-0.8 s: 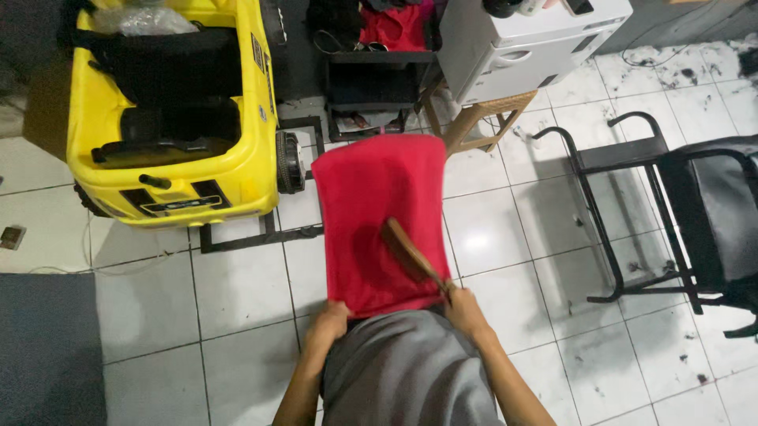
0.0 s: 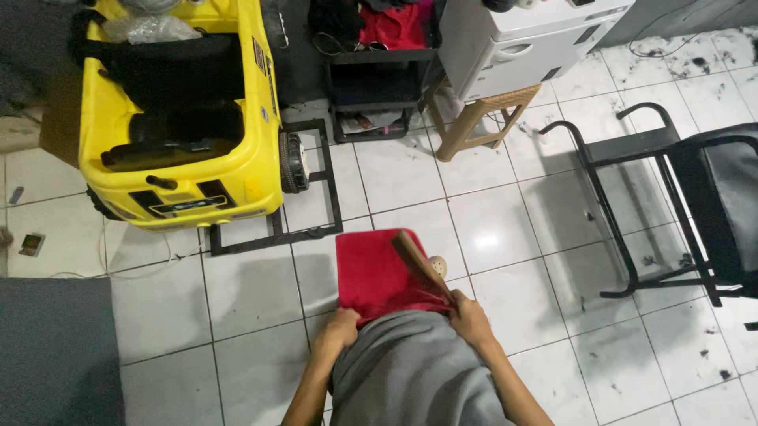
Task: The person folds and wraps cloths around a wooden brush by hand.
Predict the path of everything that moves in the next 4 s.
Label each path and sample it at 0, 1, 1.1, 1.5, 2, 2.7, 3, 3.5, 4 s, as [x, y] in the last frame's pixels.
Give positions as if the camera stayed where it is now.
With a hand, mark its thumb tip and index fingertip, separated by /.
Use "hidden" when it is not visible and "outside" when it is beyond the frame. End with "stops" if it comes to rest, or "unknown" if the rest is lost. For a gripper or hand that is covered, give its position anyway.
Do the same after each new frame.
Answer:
red cloth: [381, 277] [352, 263] [351, 271] [392, 284] [450, 274] [436, 279] [465, 278] [432, 283] [432, 263]
wooden brush: [424, 267] [460, 305] [459, 305] [437, 299] [535, 297] [516, 305] [555, 303] [501, 307] [495, 298]
left hand: [351, 323]/[359, 316] [377, 284]/[390, 266] [392, 283]/[397, 265] [409, 300]/[403, 284] [394, 288]/[395, 281] [382, 301]/[387, 288] [355, 298]/[359, 288] [392, 304]/[389, 270] [402, 281]/[402, 262]
right hand: [451, 309]/[448, 298] [441, 299]/[441, 280] [442, 297]/[429, 277] [417, 295]/[419, 277] [494, 289]/[489, 273] [483, 294]/[482, 281] [523, 278]/[528, 266] [487, 279]/[489, 273] [476, 279]/[485, 273]

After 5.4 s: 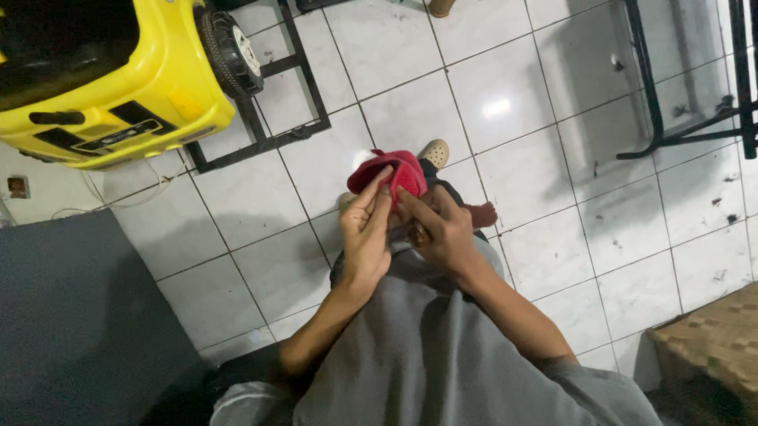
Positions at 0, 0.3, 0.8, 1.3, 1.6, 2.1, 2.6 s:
red cloth: [391, 175] [394, 166] [398, 148] [318, 161] [304, 160] [393, 188] [404, 152]
wooden brush: [452, 224] [454, 225] [442, 209] [455, 187] [491, 194] [596, 209] [587, 171]
left hand: [385, 189]/[390, 168] [391, 188]/[400, 165] [379, 188]/[405, 172] [245, 138]/[247, 127] [164, 139]/[165, 125] [262, 200]/[268, 190] [291, 120]/[295, 114]
right hand: [404, 210]/[400, 187] [410, 218]/[407, 185] [425, 195]/[422, 181] [406, 208]/[396, 195] [462, 180]/[465, 171] [575, 189]/[583, 183] [544, 142]/[530, 122]

